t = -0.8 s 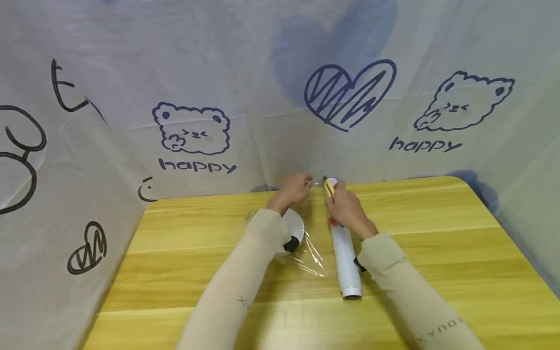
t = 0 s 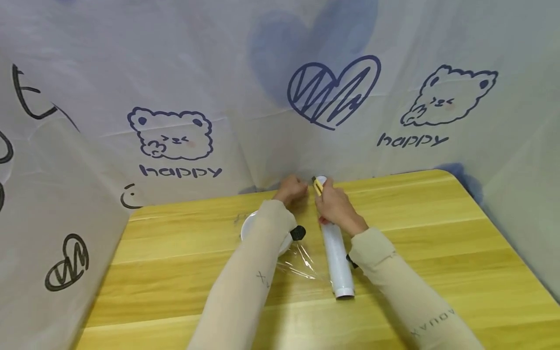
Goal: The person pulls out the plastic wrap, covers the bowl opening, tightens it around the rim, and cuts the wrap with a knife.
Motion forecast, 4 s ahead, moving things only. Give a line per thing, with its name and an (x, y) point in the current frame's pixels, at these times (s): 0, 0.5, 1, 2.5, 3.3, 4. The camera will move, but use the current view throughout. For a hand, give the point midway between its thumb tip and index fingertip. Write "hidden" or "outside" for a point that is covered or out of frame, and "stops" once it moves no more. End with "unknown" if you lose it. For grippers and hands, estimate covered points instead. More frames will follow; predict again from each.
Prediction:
yellow utility knife: (318, 188) (317, 185) (317, 189) (320, 207) (323, 222) (326, 239)
right hand: (316, 192) (318, 187) (316, 195) (319, 216) (322, 222) (327, 238)

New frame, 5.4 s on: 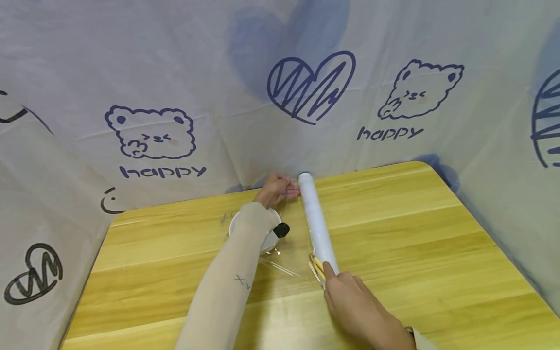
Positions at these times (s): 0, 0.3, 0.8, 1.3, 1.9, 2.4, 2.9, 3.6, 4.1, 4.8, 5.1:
yellow utility knife: (319, 269) (323, 282) (335, 294) (359, 244) (377, 221) (378, 231) (380, 226) (381, 227) (353, 241) stops
clear plastic wrap sheet: (292, 239) (293, 239) (289, 236) (285, 235) (281, 234) stops
left hand: (290, 182) (290, 181) (288, 184) (277, 187) (239, 219) (241, 230) stops
right hand: (322, 268) (326, 281) (333, 287) (361, 234) (375, 213) (374, 211) (379, 209) (387, 217) (351, 217) (291, 265) (293, 265)

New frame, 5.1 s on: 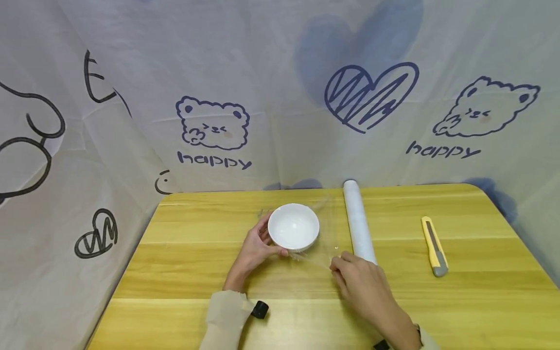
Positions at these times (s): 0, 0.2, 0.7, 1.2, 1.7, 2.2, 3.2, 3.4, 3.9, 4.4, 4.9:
clear plastic wrap sheet: (317, 237) (317, 238) (317, 238) (311, 250) (308, 252) (313, 248) stops
right hand: (329, 268) (327, 271) (328, 263) (337, 250) (328, 231) (326, 227) (335, 219) (330, 223) (323, 233) (311, 264) (325, 267)

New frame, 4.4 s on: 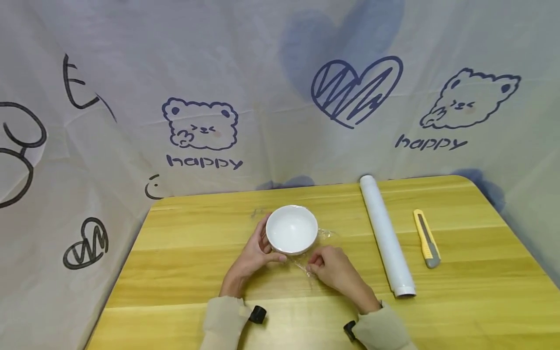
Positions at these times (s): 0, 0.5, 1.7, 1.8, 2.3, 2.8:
right hand: (305, 262) (318, 264) (316, 233) (311, 235) stops

